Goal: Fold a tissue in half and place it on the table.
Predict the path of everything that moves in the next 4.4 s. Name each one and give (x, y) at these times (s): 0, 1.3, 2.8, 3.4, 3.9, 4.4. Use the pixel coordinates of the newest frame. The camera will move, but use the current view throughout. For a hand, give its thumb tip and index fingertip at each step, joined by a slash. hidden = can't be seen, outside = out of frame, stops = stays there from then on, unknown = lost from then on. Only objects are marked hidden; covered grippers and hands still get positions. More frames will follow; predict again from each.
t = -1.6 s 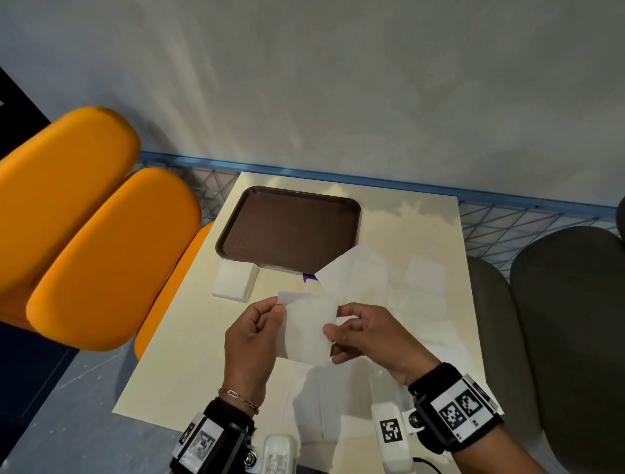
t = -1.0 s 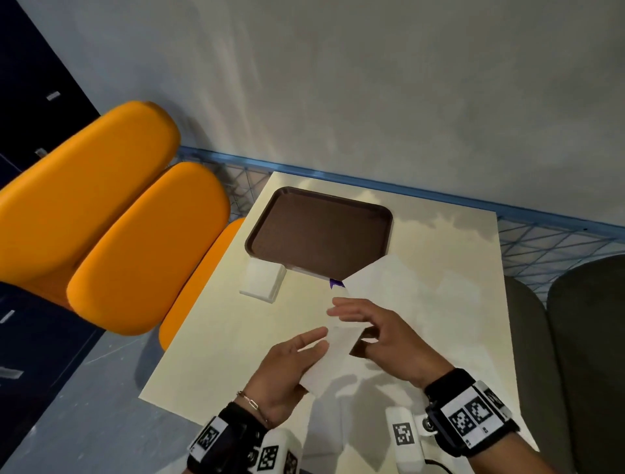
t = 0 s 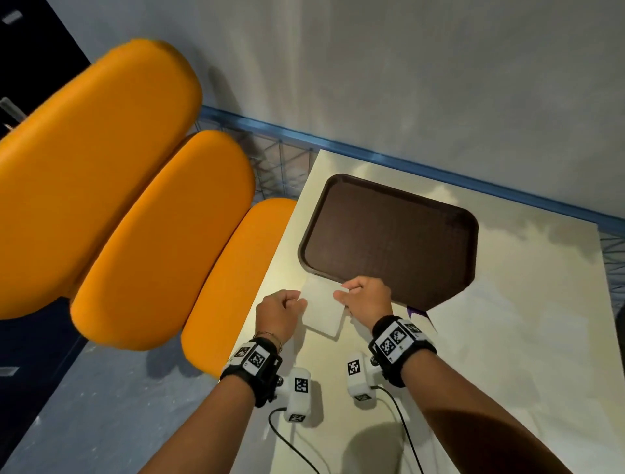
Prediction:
white paper tissue: hidden (432, 401) outside outside outside outside
left hand: (301, 300)/(302, 296) (378, 367)/(380, 363) (521, 453)/(493, 464) (524, 473)/outside outside (485, 472)/(494, 462)
right hand: (336, 295)/(341, 292) (450, 400)/(467, 374) (511, 423)/(509, 416) (548, 444)/(539, 420) (541, 437)/(538, 415) outside

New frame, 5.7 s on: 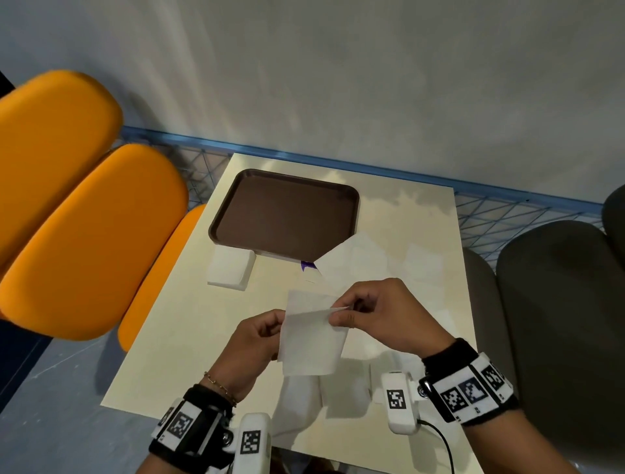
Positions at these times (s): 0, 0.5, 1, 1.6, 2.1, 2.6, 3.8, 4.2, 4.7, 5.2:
white paper tissue: (313, 333) (324, 317) (327, 321) (318, 319) (292, 337) (238, 304) (232, 265) stops
left hand: (296, 337)/(304, 324) (287, 338)/(290, 311) (307, 303)/(304, 284) (299, 285)/(305, 294) (291, 295)/(296, 310) (227, 287)/(228, 297) (218, 267)/(211, 266) (217, 266)/(208, 267) (265, 300)/(260, 297) (295, 329)/(293, 320)
right hand: (332, 318)/(336, 315) (343, 299)/(350, 297) (340, 301)/(346, 297) (342, 290)/(331, 283) (313, 320)/(297, 304) (241, 288)/(259, 282) (243, 250)/(244, 252) (251, 254)/(261, 246) (319, 307)/(334, 281) (324, 293)/(326, 287)

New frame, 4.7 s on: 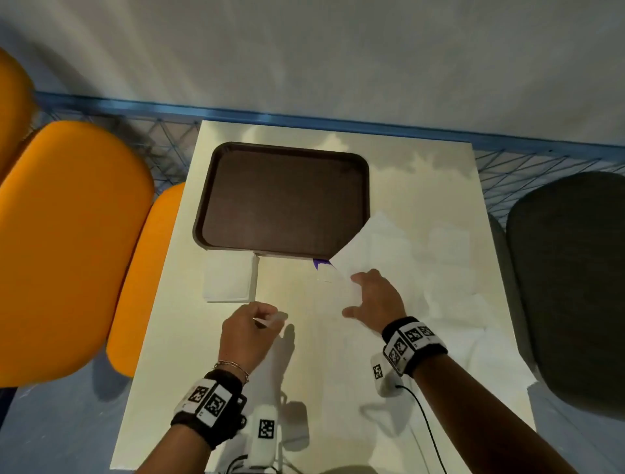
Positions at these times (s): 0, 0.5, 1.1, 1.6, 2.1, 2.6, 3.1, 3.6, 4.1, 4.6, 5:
white paper tissue: (342, 357) (342, 357) (348, 357) (354, 346) (339, 334) (360, 363) (327, 339) (321, 333) (332, 335) (308, 371) (312, 349)
left hand: (283, 319)/(277, 316) (320, 341)/(315, 331) (320, 346)/(314, 330) (322, 300)/(318, 302) (334, 302)/(339, 309) (344, 314)/(347, 329) (311, 365)/(310, 359) (322, 375)/(300, 322) (316, 347)/(315, 353) (311, 335)/(313, 338) (313, 364)/(321, 353)
right hand: (342, 310)/(353, 276) (346, 293)/(346, 285) (340, 292)/(337, 285) (337, 290)/(339, 286) (387, 309)/(365, 272) (386, 348)/(367, 311) (369, 311)/(362, 301) (349, 303)/(351, 296) (331, 294)/(337, 281) (309, 364)/(306, 320) (308, 365)/(298, 333)

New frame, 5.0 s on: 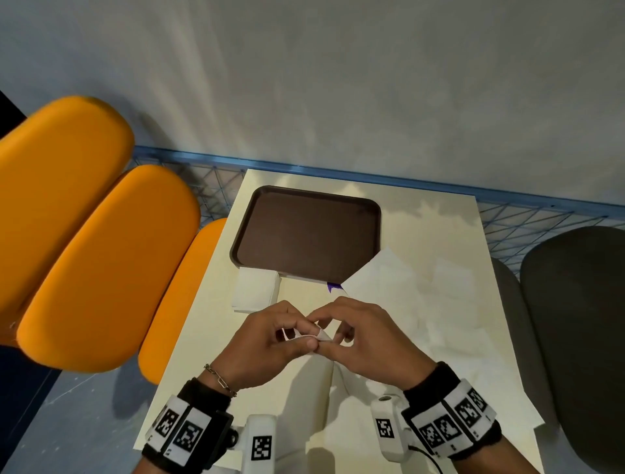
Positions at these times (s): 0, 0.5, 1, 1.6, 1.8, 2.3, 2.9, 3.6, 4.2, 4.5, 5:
white paper tissue: (318, 338) (328, 376) (312, 348) (311, 324) (306, 320) (297, 316) (301, 320) (328, 329) (323, 347) (301, 334) (260, 330)
left hand: (317, 342)/(324, 333) (317, 361)/(310, 349) (307, 333)/(311, 326) (297, 298)/(298, 297) (294, 294)/(290, 294) (281, 284)/(275, 282) (278, 291)/(283, 289) (303, 302)/(301, 303) (290, 321)/(292, 322) (269, 309)/(269, 309) (270, 331)/(280, 334)
right hand: (313, 343)/(307, 318) (314, 365)/(322, 350) (340, 343)/(354, 348) (339, 310)/(348, 312) (337, 305)/(345, 308) (326, 302)/(336, 304) (329, 312)/(337, 297) (342, 325)/(345, 297) (332, 355)/(334, 319) (312, 364)/(310, 328) (268, 318)/(260, 308)

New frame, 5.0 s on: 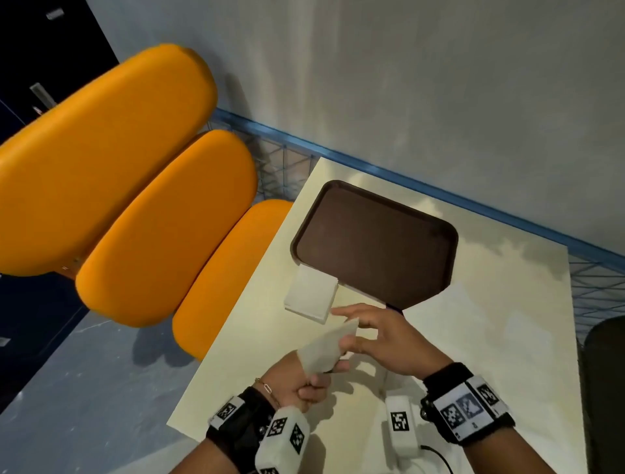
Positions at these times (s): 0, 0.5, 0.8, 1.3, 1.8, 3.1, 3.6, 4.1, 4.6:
white paper tissue: (326, 349) (312, 300) (311, 291) stops
white paper tissue: hidden hidden hidden hidden hidden (408, 435) (441, 425) (421, 425) (417, 453)
left hand: (335, 352)/(345, 358) (297, 292)/(295, 297) (296, 285)/(293, 287) (293, 292)/(289, 289) (295, 289)/(285, 288) (380, 414)/(372, 419) (435, 381)/(423, 371) (413, 366)/(407, 368) (426, 406)/(421, 410)
right hand: (341, 342)/(334, 327) (319, 292)/(323, 286) (328, 281)/(327, 276) (331, 279)/(329, 277) (347, 280)/(355, 274) (424, 437)/(436, 415) (459, 421)/(457, 399) (461, 451)/(475, 447) (456, 439)/(466, 456)

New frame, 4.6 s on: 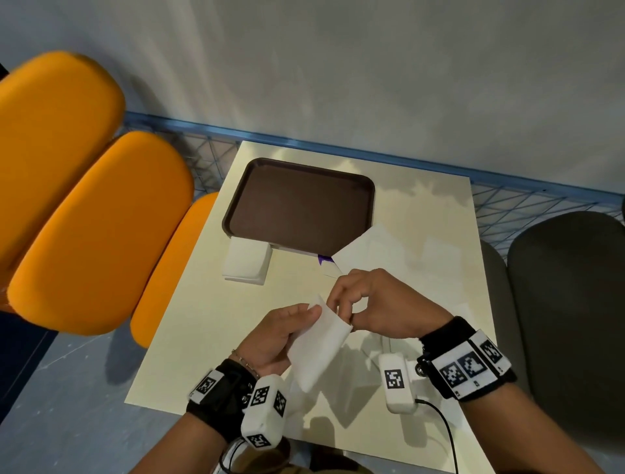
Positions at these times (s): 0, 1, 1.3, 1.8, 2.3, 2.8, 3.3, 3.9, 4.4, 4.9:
white paper tissue: (317, 344) (337, 323) (336, 321) (324, 319) (324, 324) (337, 321) (346, 320) (337, 310) (325, 316) (290, 306)
left hand: (320, 306)/(328, 318) (319, 296)/(314, 290) (320, 296)/(310, 289) (305, 288)/(302, 283) (309, 287)/(315, 291) (317, 282)/(335, 287) (325, 282)/(332, 303) (314, 278)/(322, 299) (299, 289)/(306, 307) (265, 280)/(274, 301)
right hand: (346, 325)/(344, 329) (356, 303)/(362, 304) (355, 303)/(364, 304) (347, 304)/(352, 301) (342, 304)/(349, 302) (349, 298)/(356, 298) (355, 295)/(363, 294) (369, 284)/(372, 259) (343, 328)/(344, 297) (319, 322)/(309, 262)

